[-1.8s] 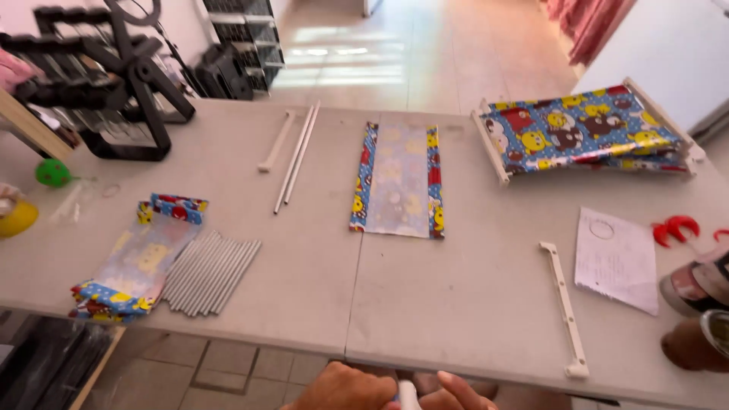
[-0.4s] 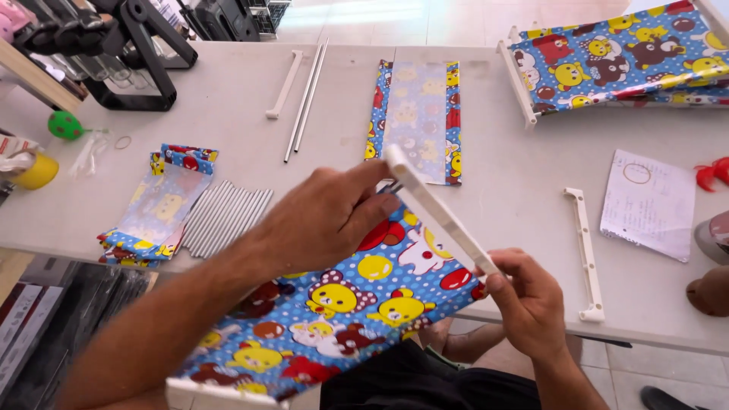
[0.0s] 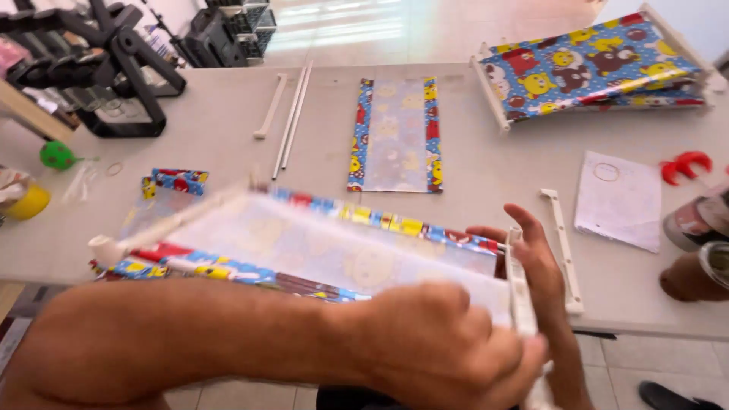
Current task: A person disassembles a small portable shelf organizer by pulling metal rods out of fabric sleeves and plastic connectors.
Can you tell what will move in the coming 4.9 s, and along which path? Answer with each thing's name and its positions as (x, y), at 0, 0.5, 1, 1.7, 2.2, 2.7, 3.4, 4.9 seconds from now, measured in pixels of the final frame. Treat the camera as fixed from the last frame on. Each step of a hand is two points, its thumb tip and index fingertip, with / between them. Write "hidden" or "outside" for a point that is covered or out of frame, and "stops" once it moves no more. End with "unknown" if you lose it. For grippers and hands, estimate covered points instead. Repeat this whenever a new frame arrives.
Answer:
cartoon-print fabric sleeve: (330, 251) (394, 220) (400, 214) (395, 214) (385, 222) (348, 234) (340, 307) (123, 253)
white plastic connector bar: (522, 302) (511, 276) (504, 261) (539, 246) (548, 274) (525, 288) (523, 291) (311, 125)
white plastic connector bar: (177, 219) (282, 178) (298, 183) (281, 194) (255, 189) (233, 203) (196, 232) (5, 296)
left hand: (514, 343)/(490, 354) (473, 333)/(472, 330) (465, 310)/(487, 299) (541, 246)/(542, 238) (518, 246)/(532, 235) (494, 254)/(497, 249) (471, 274)/(479, 274) (238, 223)/(234, 236)
right hand: (515, 240)/(507, 213) (522, 215)/(513, 201) (515, 209)/(508, 201) (543, 252)/(570, 196) (541, 264)/(562, 230) (511, 269)/(527, 245) (502, 274)/(513, 271) (343, 160)/(348, 157)

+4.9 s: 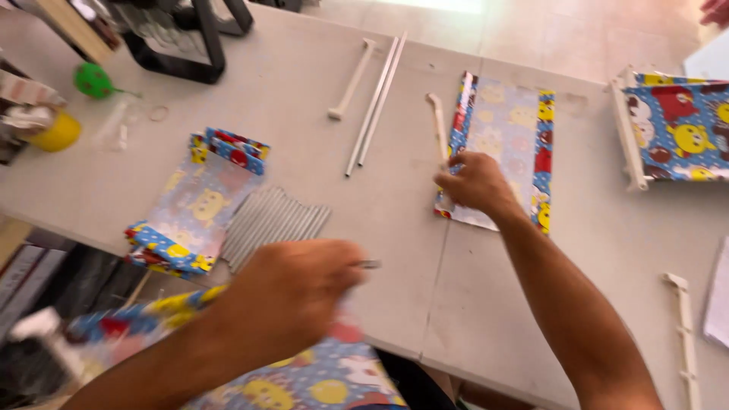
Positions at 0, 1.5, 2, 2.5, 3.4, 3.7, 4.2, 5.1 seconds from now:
cartoon-print fabric sleeve: (268, 374) (517, 327) (512, 290) (569, 140) (518, 163) stops
white plastic connector bar: (441, 142) (412, 115) stops
white plastic connector bar: (59, 351) (347, 309) (84, 331) outside (369, 231) (407, 218) (438, 209) (474, 207)
long metal rod: hidden hidden (245, 384) (206, 297) (512, 342) (557, 322) (593, 295) (620, 286)
long metal rod: hidden hidden (223, 227) (82, 149) (537, 199) (582, 179) (574, 158) (586, 191)
left hand: (357, 275)/(348, 289) (356, 308)/(355, 321) (87, 330)/(100, 334) (4, 386)/(27, 379) (375, 215)/(383, 228) (411, 206)/(423, 202) (444, 199)/(441, 173) (503, 284)/(480, 273)
right hand: (443, 179)/(444, 173) (616, 325)/(601, 304) (629, 293)/(614, 272) (578, 215)/(588, 204) (613, 366)/(609, 372) (564, 319)/(585, 337) (481, 292)/(506, 301) (488, 266)/(513, 281)

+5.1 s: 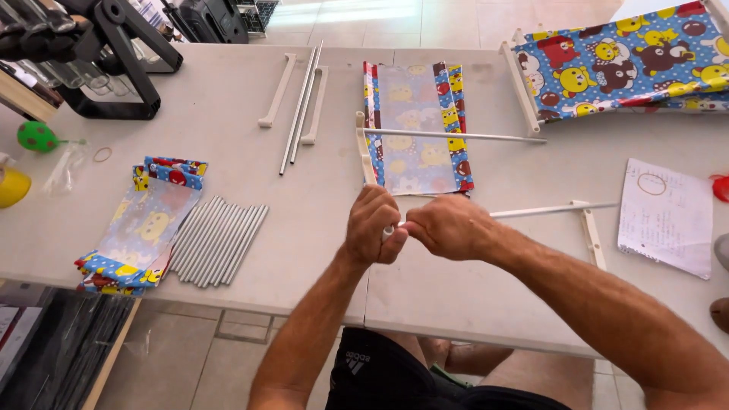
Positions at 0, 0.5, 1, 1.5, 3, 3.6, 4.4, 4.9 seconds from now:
white plastic connector bar: (369, 171) (357, 161) (362, 160) (353, 161) (371, 207) (370, 208) (374, 207) (377, 220)
long metal rod: (507, 213) (502, 202) (533, 195) (514, 205) (521, 230) (532, 217) (536, 225) (555, 210)
long metal rod: (456, 136) (448, 134) (476, 143) (452, 137) (454, 154) (456, 155) (460, 157) (489, 171)
left hand: (404, 232)/(392, 230) (390, 212)/(382, 213) (374, 200)/(376, 205) (376, 215)/(374, 215) (407, 269)/(397, 260) (398, 256)/(390, 253) (405, 263)/(393, 257) (399, 309)/(389, 293)
right hand: (400, 224)/(429, 234) (394, 204)/(414, 216) (397, 208)/(417, 202) (400, 208)/(427, 217) (427, 255)/(433, 246) (442, 245)/(444, 242) (510, 271)/(493, 268) (492, 206)/(495, 168)

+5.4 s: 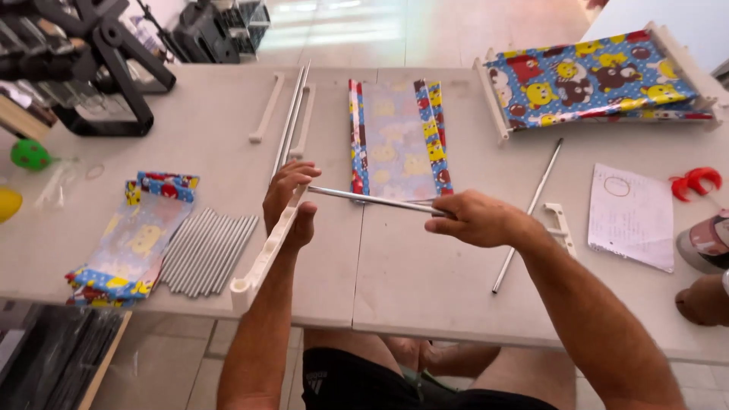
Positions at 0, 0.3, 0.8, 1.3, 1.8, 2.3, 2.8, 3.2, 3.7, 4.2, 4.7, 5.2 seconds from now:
white plastic connector bar: (271, 244) (333, 156) (361, 138) (371, 176) (367, 140) (356, 143) (358, 182) (354, 159) (295, 138) (302, 132) (323, 132) (416, 170)
white plastic connector bar: (565, 233) (565, 233) (565, 233) (565, 233) (565, 233) (565, 233) (565, 233) (565, 233) (565, 233) (565, 233) (565, 233) (540, 243)
long metal rod: (433, 210) (467, 218) (494, 220) (502, 242) (505, 233) (530, 220) (496, 219) (493, 214) (535, 175) (474, 208) (504, 209) (519, 213)
left hand: (315, 214)/(312, 183) (349, 198)/(354, 192) (359, 186)/(371, 207) (361, 218)/(372, 219) (370, 190)/(373, 214) (350, 177)/(365, 204) (358, 214)/(368, 214) (355, 204)/(363, 207) (312, 169)/(331, 189) (317, 169)/(336, 184) (336, 171)/(349, 184) (403, 204)/(400, 218)
right hand: (427, 215)/(442, 223) (457, 211)/(468, 236) (396, 212)/(416, 224) (399, 215)/(407, 242) (397, 215)/(417, 230) (392, 213)/(408, 212) (390, 213)/(418, 231) (390, 198)/(408, 225) (413, 191)/(425, 189) (447, 242)/(442, 239) (489, 237)/(478, 236) (546, 247)/(558, 243)

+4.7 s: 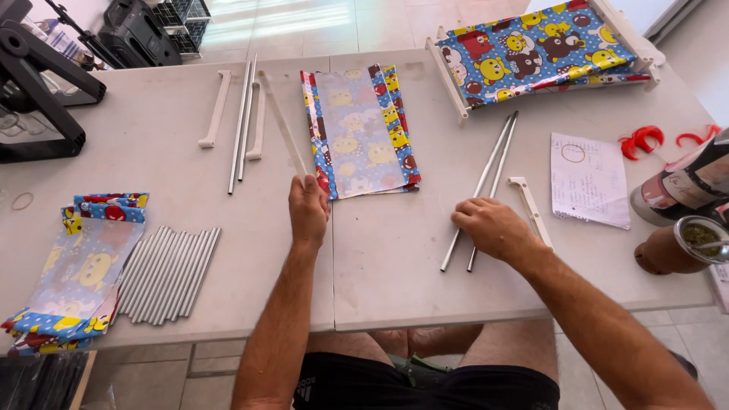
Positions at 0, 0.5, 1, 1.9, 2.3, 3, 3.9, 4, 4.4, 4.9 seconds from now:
white plastic connector bar: (286, 134) (388, 164) (359, 151) (197, 114) (191, 126) stops
white plastic connector bar: (534, 216) (527, 230) (372, 152) (212, 111) (205, 128) stops
long metal rod: (477, 191) (494, 194) stops
pair of long metal rods: (241, 125) (241, 125) (241, 125) (241, 125) (244, 118) (382, 191) (622, 203) (640, 204) (628, 220) (628, 220)
left hand: (306, 174)/(320, 186) (379, 200)/(377, 214) (377, 209)/(367, 192) (221, 136)/(214, 126) (244, 143)/(239, 145) (368, 181)/(367, 182) (502, 218)/(504, 199) (504, 218)/(510, 200) (506, 216)/(515, 191) (472, 97)/(442, 99)
right hand: (467, 222)/(457, 222) (523, 226)/(534, 219) (375, 184)/(385, 178) (451, 201)/(458, 203) (448, 198)/(454, 203) (467, 181)/(467, 177) (513, 193)/(530, 186) (516, 194)/(534, 188) (521, 196)/(535, 188) (509, 197)/(519, 192)

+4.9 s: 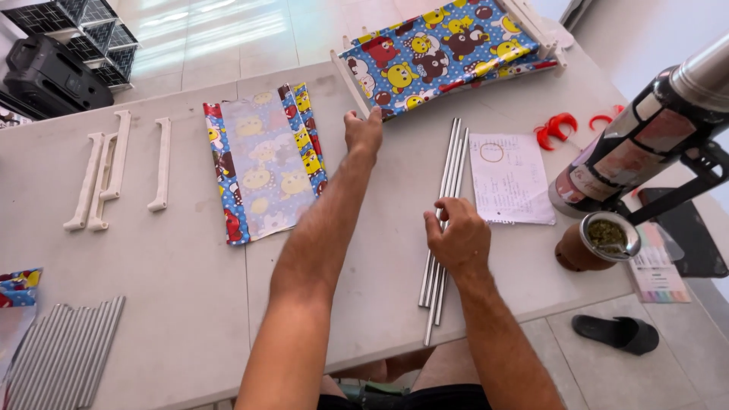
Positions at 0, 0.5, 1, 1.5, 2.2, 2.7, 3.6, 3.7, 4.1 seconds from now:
assembled cartoon-print shelf: (442, 52) (426, 48) (319, 150) (282, 294) (267, 303) (282, 277) (286, 286) (289, 281) (280, 271)
left hand: (384, 108)/(358, 113) (354, 88)/(354, 95) (176, 189)/(185, 187) (159, 281)/(165, 280) (381, 257)/(383, 257) (390, 232)/(394, 248) (392, 241)/(394, 233) (393, 290)/(390, 273) (356, 375)/(359, 357)
right hand: (427, 213)/(438, 206) (428, 213)/(437, 208) (494, 190)/(473, 188) (407, 249)/(411, 221) (395, 254)/(390, 231) (410, 234)/(405, 217) (412, 221)/(409, 204) (416, 223)/(413, 206) (427, 239)/(420, 225)

